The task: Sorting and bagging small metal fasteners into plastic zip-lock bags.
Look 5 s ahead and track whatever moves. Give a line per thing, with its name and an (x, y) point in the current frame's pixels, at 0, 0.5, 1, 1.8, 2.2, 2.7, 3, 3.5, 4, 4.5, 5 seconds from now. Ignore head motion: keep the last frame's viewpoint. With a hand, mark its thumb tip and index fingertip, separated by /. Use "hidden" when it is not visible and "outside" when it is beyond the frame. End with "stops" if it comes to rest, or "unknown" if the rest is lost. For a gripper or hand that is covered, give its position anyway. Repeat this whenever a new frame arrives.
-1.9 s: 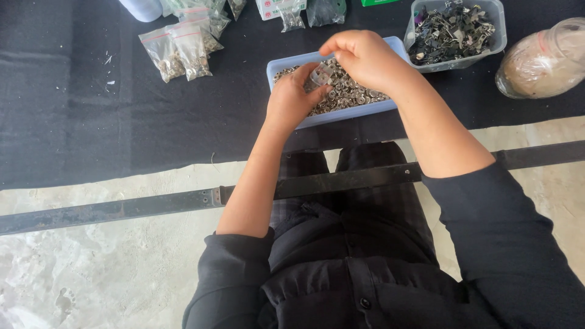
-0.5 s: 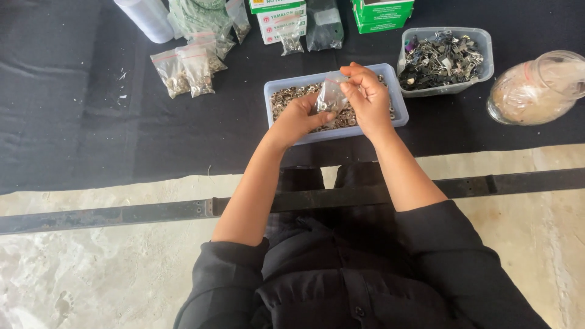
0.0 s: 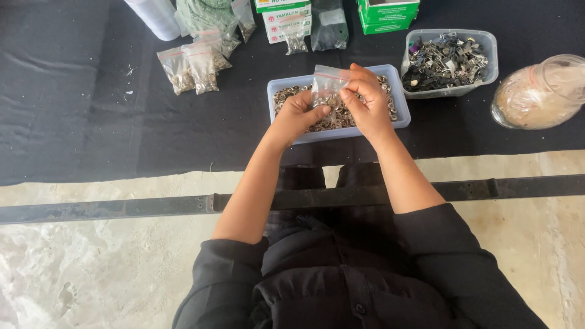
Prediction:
small clear zip-lock bag of fasteners: (329, 90) (329, 102) (289, 109) (178, 73) stops
small clear zip-lock bag: hidden hidden hidden hidden hidden hidden hidden hidden (575, 66) outside (457, 93)
left hand: (335, 110)/(333, 104) (323, 100)/(328, 102) (290, 105)/(293, 105) (164, 74)/(158, 68) (206, 114)/(191, 95) (213, 113)/(196, 97) (229, 115)/(215, 97) (253, 133)/(241, 112) (280, 181)/(271, 155) (281, 182)/(272, 156) (337, 182)/(333, 143)
right hand: (341, 88)/(346, 97) (339, 93)/(342, 97) (336, 99)/(334, 95) (369, 146)/(366, 142) (367, 147)/(363, 143) (366, 152)/(363, 150) (362, 156)/(359, 153) (412, 145)/(410, 142) outside/(583, 52) outside (493, 71)/(484, 75)

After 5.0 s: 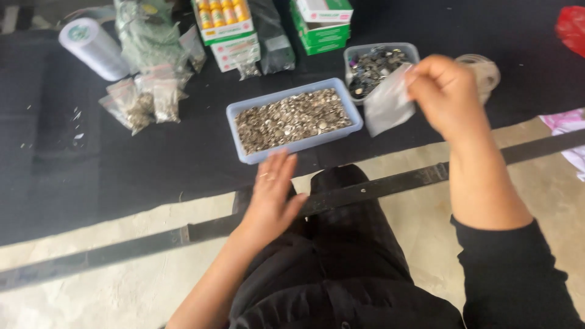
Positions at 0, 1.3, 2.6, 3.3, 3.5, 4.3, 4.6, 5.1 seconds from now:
small clear zip-lock bag: (389, 101) (311, 170) (299, 222) (275, 204) (276, 205) (272, 202) (244, 132) (269, 105)
left hand: (304, 195)/(293, 159) (305, 175)/(307, 167) (316, 241)/(322, 214) (273, 200)/(282, 184) (273, 201)/(281, 185) (271, 198)/(278, 181) (251, 137)/(244, 116) (282, 112)/(268, 92)
right hand: (413, 79)/(407, 83) (332, 171)/(329, 161) (309, 233)/(311, 235) (319, 129)/(321, 115) (322, 125)/(316, 115) (300, 130)/(289, 113) (305, 121)/(302, 113) (312, 106)/(305, 97)

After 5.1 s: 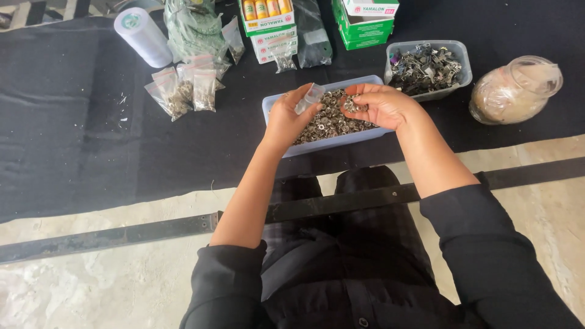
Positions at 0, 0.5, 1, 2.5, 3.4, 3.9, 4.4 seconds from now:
small clear zip-lock bag: (310, 99) (316, 105) stops
right hand: (353, 102)/(346, 92) (350, 96)/(344, 85) (335, 85)/(328, 78) (332, 91)/(322, 90) (332, 95)/(320, 95) (328, 96)/(317, 94) (347, 93)/(337, 93)

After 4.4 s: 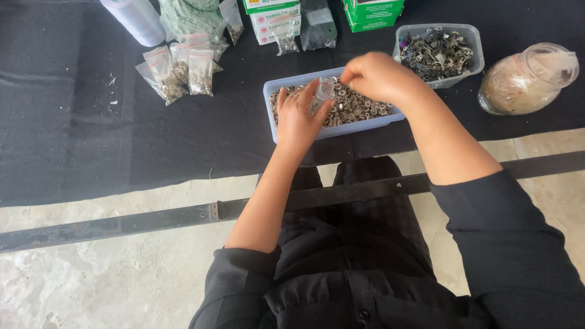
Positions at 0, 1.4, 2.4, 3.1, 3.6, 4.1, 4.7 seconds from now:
right hand: (353, 82)/(342, 82) (350, 77)/(346, 69) (340, 83)/(330, 71) (348, 80)/(322, 79) (341, 84)/(310, 79) (323, 80)/(299, 65) (351, 116)/(344, 97)

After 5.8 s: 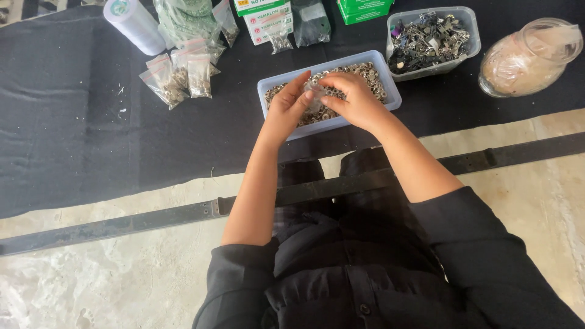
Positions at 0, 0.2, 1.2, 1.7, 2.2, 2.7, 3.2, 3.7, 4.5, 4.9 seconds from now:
small clear zip-lock bag: (313, 101) (311, 104) (332, 171) (344, 175) (320, 157) (320, 163) (302, 164) (301, 165) (298, 150) (281, 142)
left hand: (312, 92)/(308, 70) (301, 90)/(304, 67) (355, 200)/(358, 181) (358, 205)/(361, 188) (334, 170)/(342, 149) (320, 157)/(342, 153) (294, 156)/(315, 142) (298, 158)/(320, 153) (308, 172)/(311, 157) (287, 153)/(288, 144)
right hand: (322, 98)/(321, 84) (318, 99)/(322, 86) (344, 159)/(354, 159) (361, 161)/(362, 159) (359, 168)/(355, 151) (336, 177)/(344, 166) (336, 174)/(343, 175) (313, 186)/(321, 174) (315, 164)/(320, 162) (325, 154)/(327, 139)

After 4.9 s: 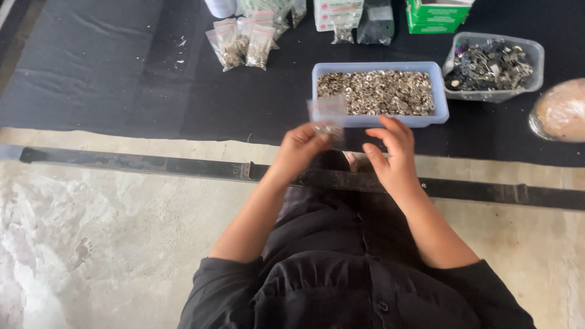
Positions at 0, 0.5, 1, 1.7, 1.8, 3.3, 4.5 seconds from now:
small clear zip-lock bag: (327, 122) (231, 62) (229, 53) stops
small empty zip-lock bag: hidden hidden hidden hidden hidden outside (363, 139)
left hand: (328, 134)/(331, 127) (234, 77)/(226, 67) (230, 81)/(210, 61) (263, 95)/(253, 79) (269, 103)/(256, 88) (276, 128)/(266, 108) (344, 116)/(355, 122)
right hand: (364, 145)/(369, 132) (370, 161)/(374, 150) (372, 157)/(371, 150) (383, 158)/(380, 154) (394, 156)/(390, 150) outside (557, 100)/(554, 108)

